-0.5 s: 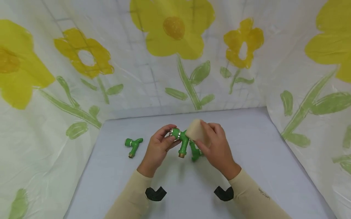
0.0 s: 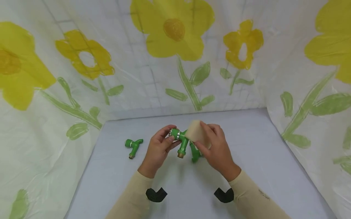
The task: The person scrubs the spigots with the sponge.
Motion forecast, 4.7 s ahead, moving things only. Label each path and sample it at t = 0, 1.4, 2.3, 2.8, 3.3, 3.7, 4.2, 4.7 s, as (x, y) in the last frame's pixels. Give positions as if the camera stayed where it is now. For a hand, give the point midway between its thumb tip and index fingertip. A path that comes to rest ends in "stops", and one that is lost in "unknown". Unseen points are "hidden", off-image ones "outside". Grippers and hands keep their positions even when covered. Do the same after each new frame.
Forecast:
beige sponge: (196, 133) (196, 130) (186, 141) (186, 141) (192, 139) (195, 134) (191, 133) (191, 131)
green spigot: (183, 137) (183, 137) (176, 132) (175, 132) (181, 136) (182, 136) (178, 132) (178, 131)
left hand: (172, 131) (173, 132) (172, 133) (171, 133) (174, 134) (174, 135) (174, 137) (177, 136)
right hand: (193, 136) (194, 133) (187, 140) (187, 141) (192, 137) (193, 133) (189, 134) (190, 131)

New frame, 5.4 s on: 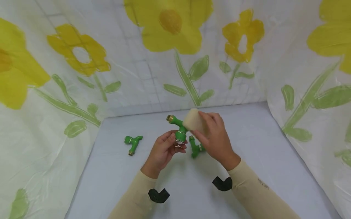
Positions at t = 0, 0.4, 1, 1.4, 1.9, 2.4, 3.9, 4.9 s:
beige sponge: (194, 122) (193, 123) (193, 128) (195, 126) (189, 132) (186, 133) (196, 123) (194, 130)
green spigot: (180, 128) (181, 129) (180, 130) (181, 129) (177, 125) (174, 124) (182, 140) (182, 142)
left hand: (177, 135) (179, 136) (179, 135) (178, 135) (176, 134) (174, 134) (184, 142) (181, 142)
right hand: (192, 125) (192, 126) (191, 128) (192, 128) (188, 132) (190, 131) (195, 126) (195, 129)

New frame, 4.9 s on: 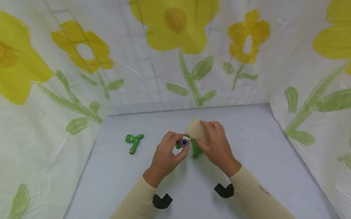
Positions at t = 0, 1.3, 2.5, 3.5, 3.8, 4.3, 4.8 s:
beige sponge: (196, 130) (201, 128) (195, 138) (195, 139) (193, 134) (192, 138) (191, 138)
green spigot: (184, 142) (182, 137) (182, 143) (179, 135) (178, 136) (177, 133) (175, 132)
left hand: (183, 142) (173, 131) (177, 135) (180, 137) (180, 139) (178, 136) (178, 136)
right hand: (197, 129) (200, 130) (195, 132) (194, 136) (194, 136) (192, 136) (190, 138)

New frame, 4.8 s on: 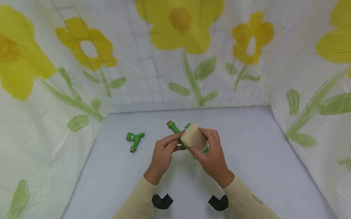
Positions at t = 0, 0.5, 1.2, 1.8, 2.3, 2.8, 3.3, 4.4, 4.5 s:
green spigot: (177, 131) (178, 136) (181, 137) (177, 133) (177, 134) (181, 134) (177, 134) (176, 140) (177, 138)
left hand: (180, 135) (179, 136) (178, 138) (177, 137) (178, 138) (175, 135) (169, 134) (178, 141) (176, 139)

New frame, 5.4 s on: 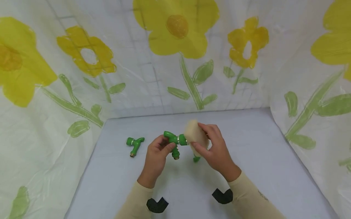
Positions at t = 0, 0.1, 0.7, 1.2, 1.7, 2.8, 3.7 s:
beige sponge: (196, 135) (190, 142) (186, 142) (185, 138) (187, 135) (201, 136) hidden
green spigot: (174, 140) (171, 138) (173, 142) (171, 142) (171, 142) (143, 141) (148, 145)
left hand: (173, 141) (171, 141) (173, 143) (171, 144) (168, 144) (136, 137) unknown
right hand: (190, 138) (188, 141) (186, 140) (184, 139) (184, 138) (200, 135) unknown

